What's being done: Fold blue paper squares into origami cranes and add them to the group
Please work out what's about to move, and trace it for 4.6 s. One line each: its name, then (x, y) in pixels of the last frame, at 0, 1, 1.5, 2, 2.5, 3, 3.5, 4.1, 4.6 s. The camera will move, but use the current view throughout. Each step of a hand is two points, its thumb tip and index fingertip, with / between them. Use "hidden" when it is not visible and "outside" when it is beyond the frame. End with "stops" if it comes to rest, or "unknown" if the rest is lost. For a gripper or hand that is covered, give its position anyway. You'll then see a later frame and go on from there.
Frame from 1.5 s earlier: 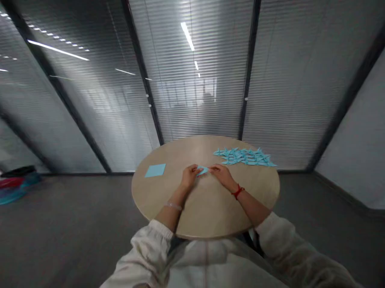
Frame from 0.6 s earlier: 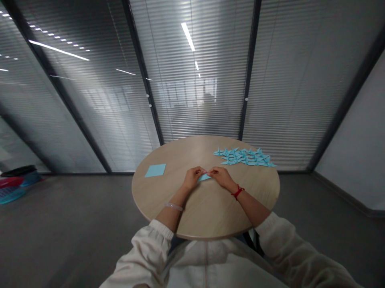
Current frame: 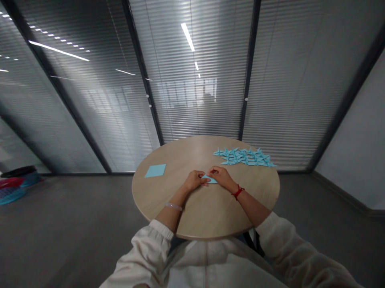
light blue origami paper: (209, 179) (211, 178) (211, 178) (210, 176) (209, 174) (209, 170) (207, 169) stops
left hand: (211, 181)/(208, 181) (209, 174)/(208, 179) (209, 173)/(209, 178) (208, 172)/(209, 177) (208, 171)/(207, 177) (206, 171)/(206, 175) (204, 168)/(204, 172) (202, 166)/(202, 170) (200, 165)/(201, 169)

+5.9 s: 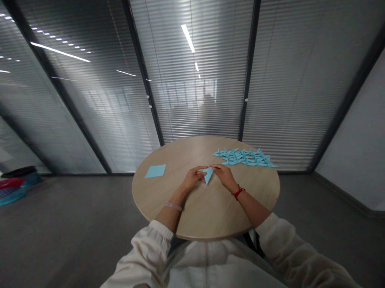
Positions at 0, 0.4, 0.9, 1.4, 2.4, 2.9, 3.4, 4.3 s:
left hand: (208, 173)/(208, 168) (207, 173)/(207, 168) (206, 173)/(206, 168) (207, 174)/(207, 168) (202, 168)/(203, 170) (205, 171)/(206, 170) stops
right hand: (213, 168)/(210, 167) (211, 171)/(209, 164) (211, 171)/(209, 167) (210, 173)/(208, 171) (211, 173)/(202, 171) (207, 173)/(207, 173) stops

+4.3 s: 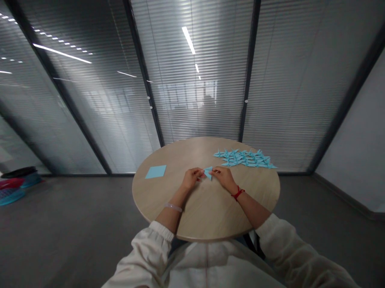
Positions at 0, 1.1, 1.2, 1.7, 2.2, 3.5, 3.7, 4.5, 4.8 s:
left hand: (205, 171)/(205, 174) (206, 175)/(205, 169) (206, 175)/(204, 168) (202, 172)/(203, 166) (205, 172)/(205, 167) (206, 172)/(206, 170) (208, 174)/(207, 168) (206, 173)/(205, 173) (205, 172)/(204, 171)
right hand: (210, 171)/(210, 174) (211, 173)/(206, 168) (210, 173)/(206, 169) (207, 176)/(205, 174) (209, 173)/(210, 170) (208, 174)/(209, 176) stops

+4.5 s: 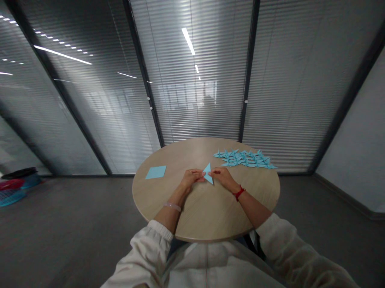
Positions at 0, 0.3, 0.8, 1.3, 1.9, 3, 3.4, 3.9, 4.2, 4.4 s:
left hand: (205, 174)/(205, 173) (205, 172)/(204, 171) (205, 172)/(203, 170) (206, 173)/(203, 172) (205, 172)/(201, 170) (208, 176)/(206, 172) (207, 175)/(203, 171) (206, 173)/(203, 174) (203, 168)/(199, 177) (201, 166)/(196, 177)
right hand: (208, 173)/(209, 177) (208, 173)/(209, 177) (207, 178)/(207, 181) (207, 179)/(206, 183) (208, 175)/(208, 178) (208, 175)/(210, 178) (208, 174)/(209, 177) (206, 178)/(208, 182) stops

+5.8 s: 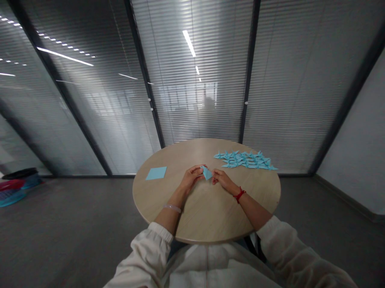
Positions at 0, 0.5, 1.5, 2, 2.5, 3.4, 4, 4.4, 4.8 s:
left hand: (203, 170)/(205, 166) (204, 170)/(203, 168) (207, 173)/(205, 166) (207, 177)/(205, 171) (208, 176)/(205, 176) (204, 170)/(204, 172) (204, 171)/(204, 172) (204, 170)/(204, 171) (201, 166)/(205, 170)
right hand: (211, 174)/(212, 178) (209, 174)/(209, 171) (210, 174)/(210, 175) (209, 174)/(210, 175) (210, 172)/(211, 173) (210, 174)/(209, 168) (209, 174)/(208, 169) (209, 173)/(208, 169) (208, 176)/(205, 172)

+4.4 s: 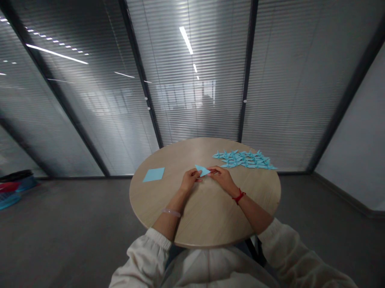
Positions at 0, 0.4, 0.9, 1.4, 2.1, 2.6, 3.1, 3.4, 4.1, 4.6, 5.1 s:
left hand: (203, 172)/(203, 173) (200, 168)/(204, 171) (201, 171)/(202, 168) (200, 174)/(202, 168) (199, 172)/(198, 175) (194, 166)/(199, 166) (202, 172)/(204, 171) (199, 171)/(201, 169) (202, 170)/(203, 168) (208, 178)/(202, 164) (203, 172)/(195, 160)
right hand: (209, 175)/(207, 170) (207, 177)/(204, 173) (207, 176)/(206, 175) (210, 174)/(214, 170) (212, 171)/(211, 169) (209, 178)/(203, 176) (207, 180)/(201, 179) (207, 179)/(201, 180) (209, 174)/(211, 175) (210, 172)/(214, 166) (209, 175)/(213, 163)

